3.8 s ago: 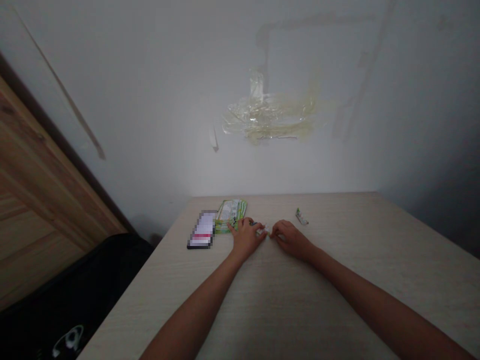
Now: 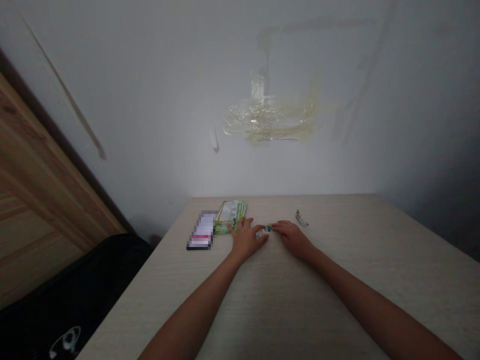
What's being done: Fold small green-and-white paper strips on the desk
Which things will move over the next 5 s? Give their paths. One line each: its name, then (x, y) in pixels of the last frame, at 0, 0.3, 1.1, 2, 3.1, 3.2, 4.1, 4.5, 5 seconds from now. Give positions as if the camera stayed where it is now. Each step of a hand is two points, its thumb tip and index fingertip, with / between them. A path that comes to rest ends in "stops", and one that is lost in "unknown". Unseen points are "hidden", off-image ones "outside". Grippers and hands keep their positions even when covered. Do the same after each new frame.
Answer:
left hand: (266, 236)/(265, 228) (265, 234)/(266, 230) (268, 232)/(269, 234) (268, 238)/(269, 237) (268, 238)/(271, 232) (268, 238)/(272, 233) (265, 236)/(268, 230) stops
right hand: (284, 234)/(270, 229) (280, 234)/(270, 231) (276, 234)/(274, 234) (273, 234)/(274, 234) (277, 234)/(272, 235) (277, 233)/(272, 234) (279, 233)/(275, 229) (278, 236)/(271, 233) (280, 231)/(276, 230)

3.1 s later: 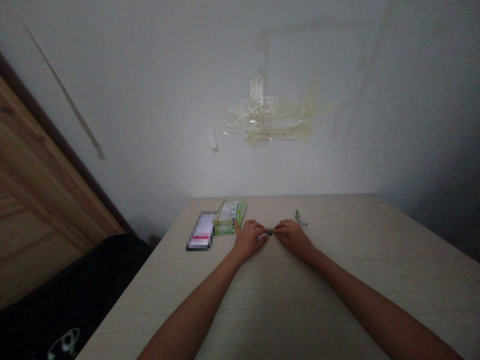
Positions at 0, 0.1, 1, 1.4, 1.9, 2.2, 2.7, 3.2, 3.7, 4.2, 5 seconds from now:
right hand: (276, 234)/(272, 235) (277, 233)/(272, 234) (278, 233)/(275, 229) (277, 236)/(271, 233) (280, 231)/(276, 230) (281, 230)/(278, 228) (279, 238)/(272, 232) (279, 241)/(270, 234) (281, 239)/(273, 230) (279, 237)/(274, 231) (279, 234)/(271, 224)

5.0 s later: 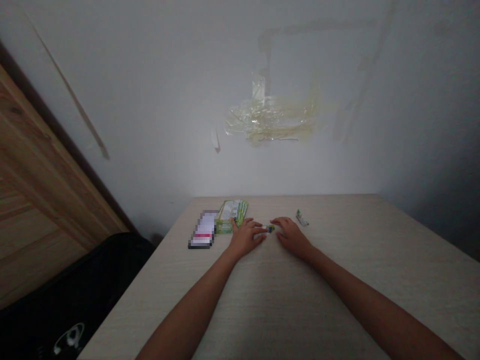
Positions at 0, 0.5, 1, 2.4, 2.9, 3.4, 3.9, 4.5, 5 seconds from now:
right hand: (280, 234)/(272, 224) (278, 233)/(270, 229) (277, 237)/(266, 237) (277, 234)/(274, 228) (279, 232)/(276, 228) (280, 232)/(276, 227) (280, 232)/(276, 229) (278, 230)/(278, 231) (279, 229)/(280, 232)

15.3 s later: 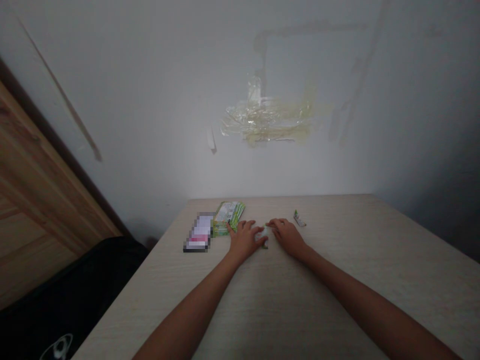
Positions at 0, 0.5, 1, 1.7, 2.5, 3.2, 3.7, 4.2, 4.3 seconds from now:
right hand: (274, 229)/(268, 225) (275, 232)/(271, 231) (275, 234)/(270, 235) (275, 242)/(270, 243) (275, 242)/(270, 246) (274, 240)/(271, 232) (272, 245)/(270, 239) (274, 238)/(273, 231) (273, 239)/(272, 232)

